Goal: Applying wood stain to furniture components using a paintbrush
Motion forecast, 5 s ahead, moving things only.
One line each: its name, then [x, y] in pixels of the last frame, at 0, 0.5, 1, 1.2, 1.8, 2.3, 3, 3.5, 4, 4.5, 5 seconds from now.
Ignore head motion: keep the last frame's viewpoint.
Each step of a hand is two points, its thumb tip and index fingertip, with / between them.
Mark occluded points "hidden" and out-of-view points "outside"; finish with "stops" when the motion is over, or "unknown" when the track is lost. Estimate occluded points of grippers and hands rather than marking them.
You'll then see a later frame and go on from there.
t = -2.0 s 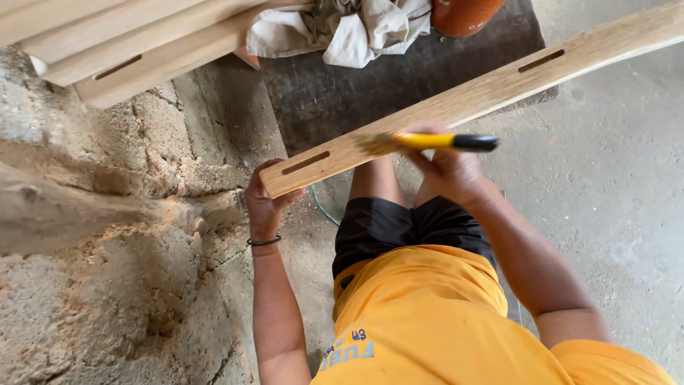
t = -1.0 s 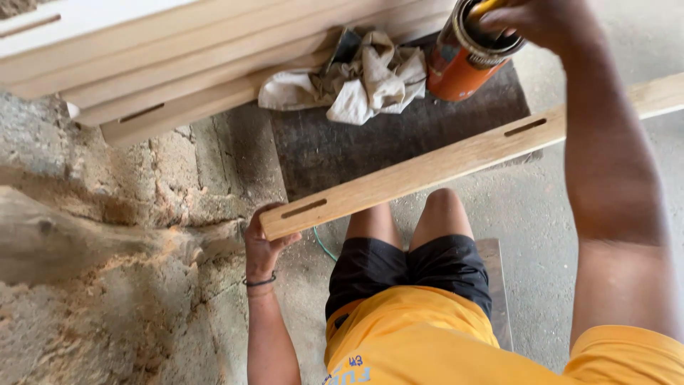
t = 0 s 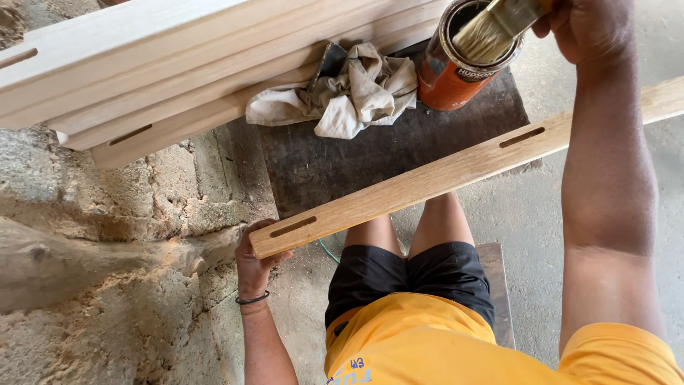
long slotted wooden plank: [513, 144] [513, 144] [506, 149] [508, 151] [510, 158] [505, 164] [512, 156] [521, 146] [515, 148] [517, 142] [518, 140]
yellow and black paintbrush: hidden hidden [568, 75] [509, 164] [525, 191] [352, 248] [521, 195] [561, 170] [582, 162] outside [658, 163]

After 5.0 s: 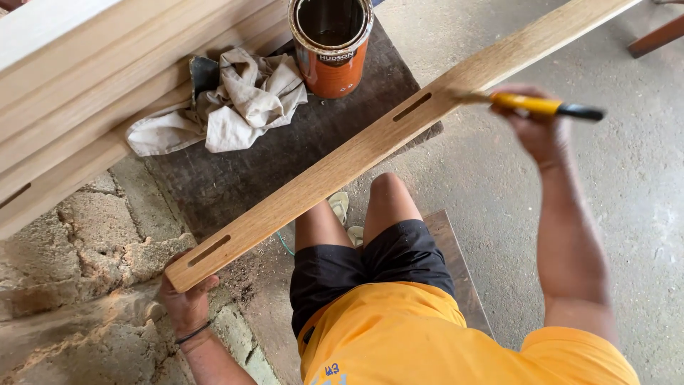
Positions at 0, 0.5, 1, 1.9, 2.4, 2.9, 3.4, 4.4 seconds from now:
long slotted wooden plank: [411, 110] [412, 110] [407, 114] [404, 119] [365, 154] [325, 195] [301, 215] [299, 211]
yellow and black paintbrush: [524, 104] [571, 46] [616, 3] [429, 133] [309, 217] [276, 208] [247, 199] [124, 245]
left hand: [214, 277]/[189, 257] [213, 277]/[186, 255] [211, 278]/[182, 255] [212, 278]/[186, 255] [208, 285]/[176, 263] [204, 291]/[170, 267] stops
right hand: [492, 109]/[498, 95] [544, 47]/[553, 37] [583, 9]/outside unknown

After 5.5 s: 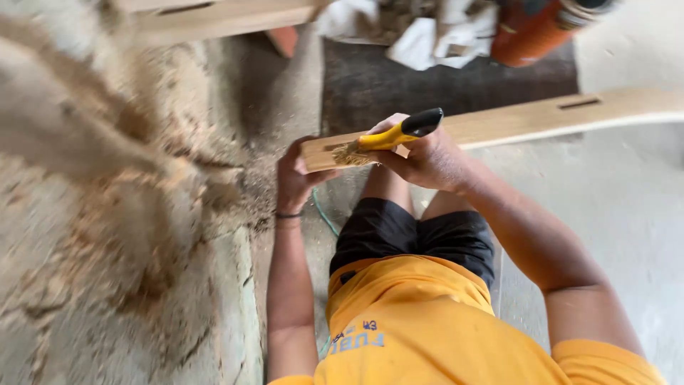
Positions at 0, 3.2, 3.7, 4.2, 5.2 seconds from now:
long slotted wooden plank: [569, 112] [430, 107] [428, 126] [430, 135] [420, 127]
yellow and black paintbrush: [385, 139] hidden hidden outside outside
left hand: [341, 175]/[319, 140] [178, 126]/[187, 116] [168, 131]/[168, 116] [167, 137]/[147, 113] [167, 127]/[157, 94]

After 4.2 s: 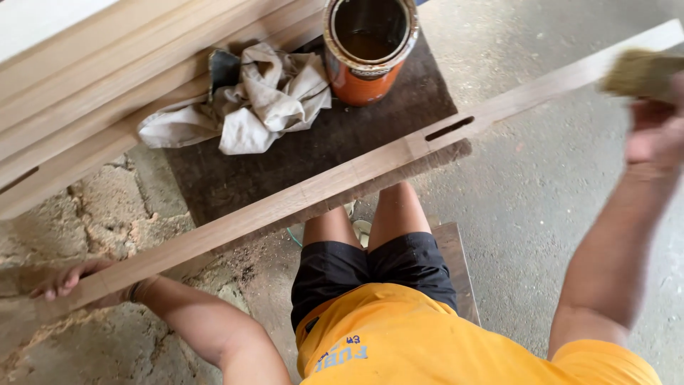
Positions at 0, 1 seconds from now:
long slotted wooden plank: [347, 176] [334, 174]
yellow and black paintbrush: [656, 75] [534, 159]
left hand: [61, 305]/[31, 294] [55, 299]/[28, 280]
right hand: [649, 78]/[649, 66] [511, 143]/[519, 135]

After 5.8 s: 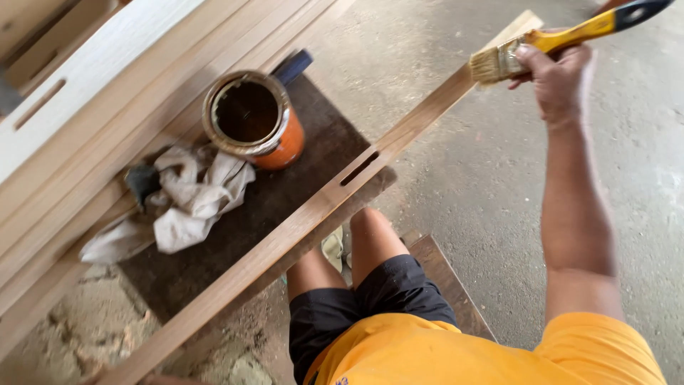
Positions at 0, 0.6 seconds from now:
long slotted wooden plank: [289, 234] [311, 232]
yellow and black paintbrush: [556, 41] [254, 89]
right hand: [520, 48]/[529, 43] [258, 126]/[248, 114]

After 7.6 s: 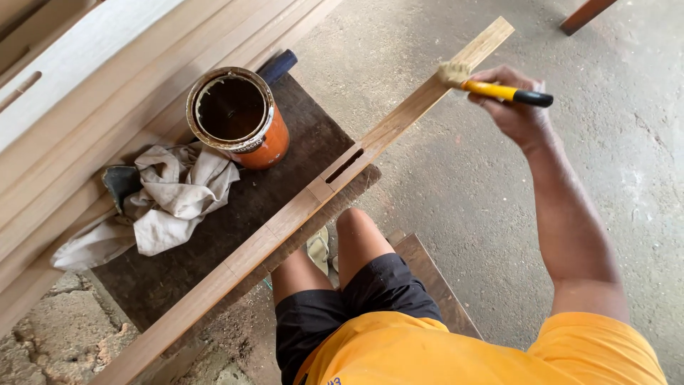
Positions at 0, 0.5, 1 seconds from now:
yellow and black paintbrush: [492, 90] [522, 69] [479, 96]
right hand: [469, 95]/[473, 87] [495, 79]/[506, 69] [458, 96]/[466, 86]

